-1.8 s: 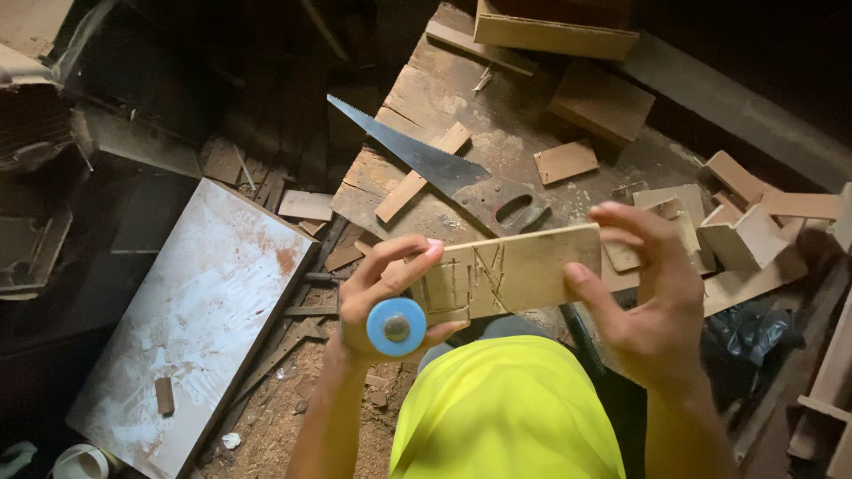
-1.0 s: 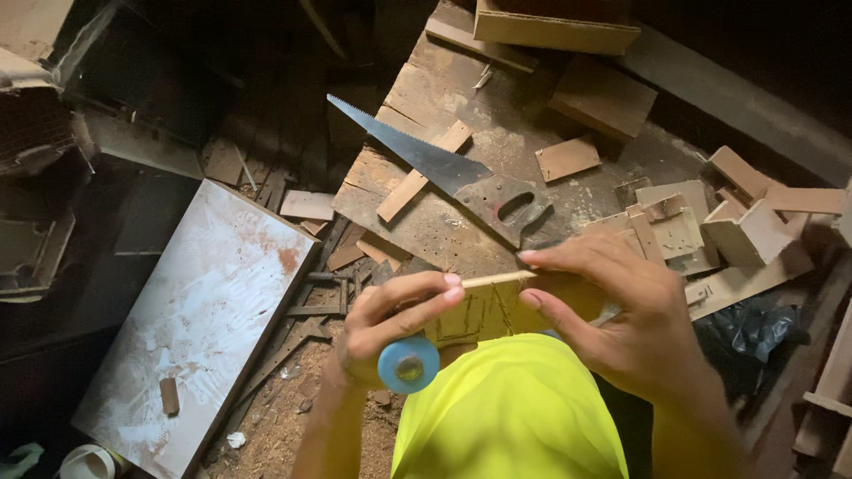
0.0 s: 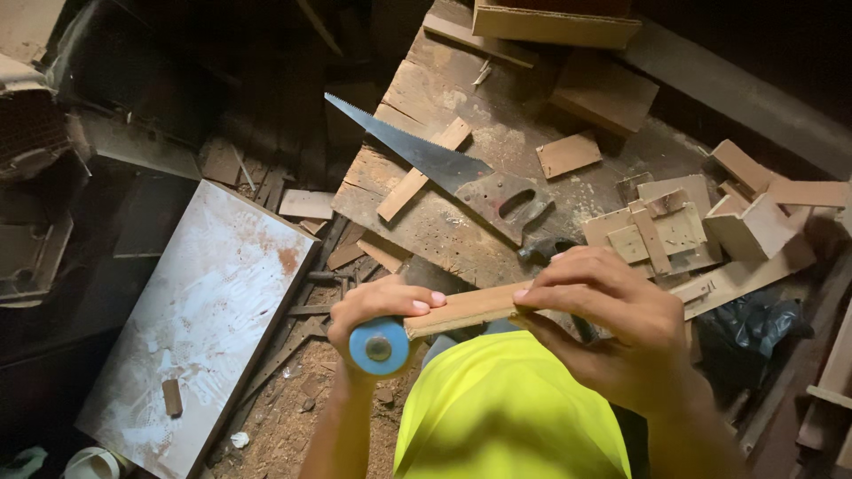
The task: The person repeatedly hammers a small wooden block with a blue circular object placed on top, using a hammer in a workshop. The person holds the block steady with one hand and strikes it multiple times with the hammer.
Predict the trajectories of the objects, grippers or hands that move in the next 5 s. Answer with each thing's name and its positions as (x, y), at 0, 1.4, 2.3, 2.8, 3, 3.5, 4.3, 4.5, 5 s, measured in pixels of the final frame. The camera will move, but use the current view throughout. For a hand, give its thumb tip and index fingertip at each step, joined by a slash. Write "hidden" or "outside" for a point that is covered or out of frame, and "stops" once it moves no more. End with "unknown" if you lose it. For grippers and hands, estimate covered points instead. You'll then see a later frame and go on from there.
small carved wooden block: (498, 306) (470, 214) (452, 229) (454, 236) stops
chisel with round blue top: (379, 347) (391, 291) (383, 317) (427, 238) (438, 224) (448, 226) (481, 270) (481, 263) (476, 261)
claw hammer with black handle: (549, 253) (549, 253) (549, 253) (549, 253) (560, 273) (557, 271) (533, 275) (533, 273) (552, 260)
left hand: (435, 321)/(424, 305) (427, 268)/(427, 266) (410, 293)/(408, 298) (457, 232)/(442, 224) (469, 220)/(449, 212) (477, 224)/(455, 212) (511, 270)/(488, 272) (513, 263)/(497, 263) (506, 257)/(486, 266)
right hand: (523, 316)/(527, 292) (544, 261)/(549, 254) (469, 271)/(486, 229) (598, 317)/(616, 299) (598, 327)/(616, 311) (598, 316)/(611, 320) (585, 317)/(602, 310) (582, 315)/(600, 308) (600, 311)/(614, 299)

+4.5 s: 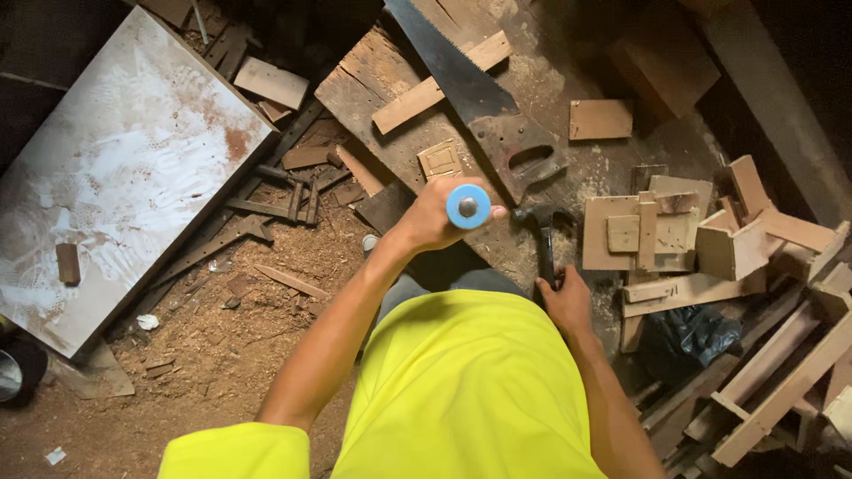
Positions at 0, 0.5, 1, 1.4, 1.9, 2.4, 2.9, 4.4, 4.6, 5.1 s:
chisel with round blue top: (467, 208) (461, 204) (465, 197) (473, 201) (468, 187) (482, 183) (474, 177) (489, 167) (484, 165) (482, 164)
claw hammer with black handle: (546, 247) (584, 242) hidden hidden hidden hidden hidden outside hidden hidden
left hand: (502, 217)/(483, 212) (495, 208)/(471, 212) (495, 197)/(472, 200) (497, 200)/(490, 196) (492, 189)/(492, 187) (498, 186)/(492, 185) (497, 186)/(494, 177) (527, 156)/(503, 164) (518, 163)/(494, 177) (516, 167)/(505, 168)
right hand: (539, 279)/(557, 276) (558, 280)/(574, 271) (606, 276)/(602, 270) (549, 281)/(556, 276) (552, 281)/(564, 272) (557, 269)/(567, 258) (528, 267)/(550, 258) (561, 283)/(554, 272) (592, 271)/(602, 282) (590, 283)/(589, 288)

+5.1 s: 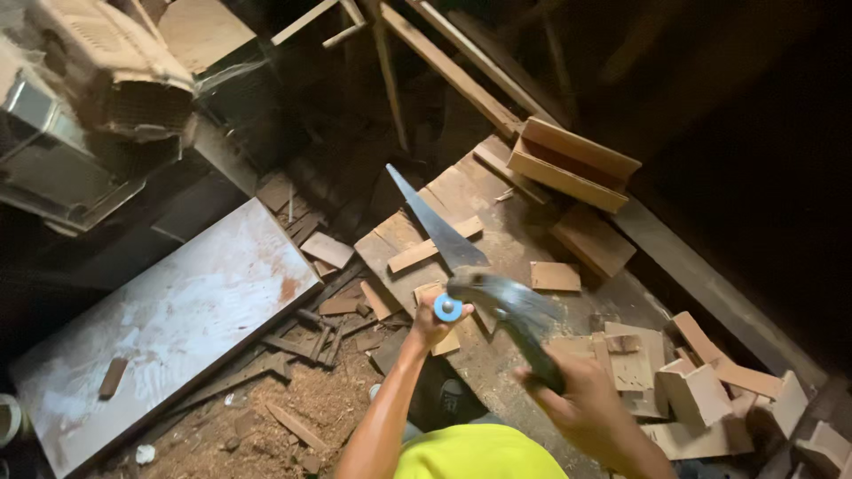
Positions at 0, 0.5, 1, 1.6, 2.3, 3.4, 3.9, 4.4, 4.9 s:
claw hammer with black handle: (524, 333) (528, 332) (496, 356) (495, 335) (541, 328) (519, 341) (519, 333) (510, 340) (498, 351)
left hand: (472, 311)/(465, 312) (471, 308)/(457, 312) (454, 296)/(451, 308) (473, 304)/(467, 304) (470, 304)/(456, 314) (476, 315)/(471, 310) (477, 311)/(461, 318) (467, 307)/(460, 312) (464, 303)/(462, 305)
right hand: (519, 380)/(523, 390) (537, 390)/(534, 386) (521, 404)/(522, 399) (513, 381)/(511, 361) (522, 367)/(527, 372) (513, 376)/(520, 375) (519, 376)/(525, 373) (524, 390)/(521, 385) (518, 399)/(521, 396)

